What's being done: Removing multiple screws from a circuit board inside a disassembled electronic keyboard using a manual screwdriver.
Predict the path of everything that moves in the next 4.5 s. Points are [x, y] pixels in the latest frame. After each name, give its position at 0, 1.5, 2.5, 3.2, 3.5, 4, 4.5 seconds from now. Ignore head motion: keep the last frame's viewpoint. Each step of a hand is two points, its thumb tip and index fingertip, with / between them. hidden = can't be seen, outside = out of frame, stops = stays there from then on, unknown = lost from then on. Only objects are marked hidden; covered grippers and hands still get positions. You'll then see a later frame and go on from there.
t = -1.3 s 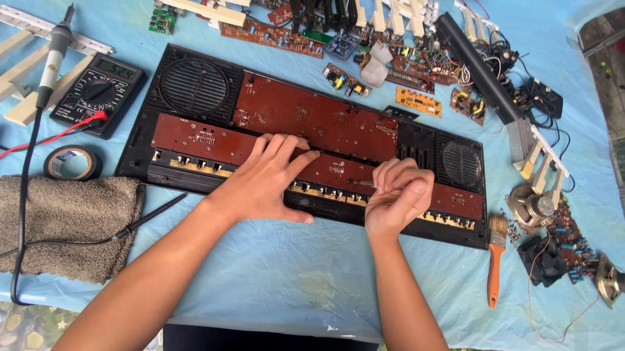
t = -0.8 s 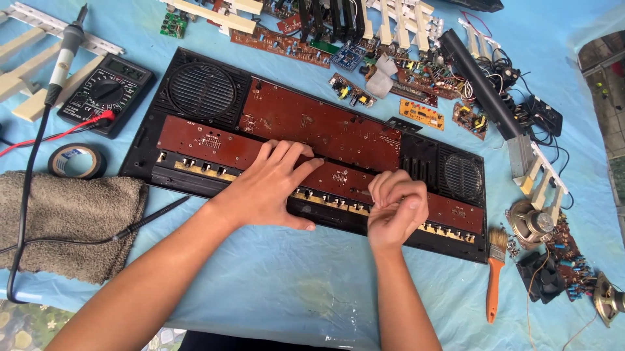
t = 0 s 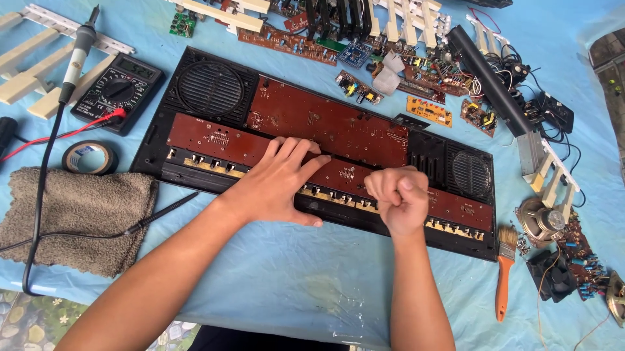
manual screwdriver: hidden [348, 174] [336, 173] [332, 170] [333, 171] [340, 182] [346, 181]
left hand: [318, 228]/[322, 162] [295, 223]/[299, 155] stops
right hand: [402, 182]/[398, 206] [417, 136]/[381, 169] [375, 127]/[356, 167] [342, 119]/[353, 155] [367, 133]/[343, 151] [353, 191]/[350, 182] [354, 191]/[360, 187]

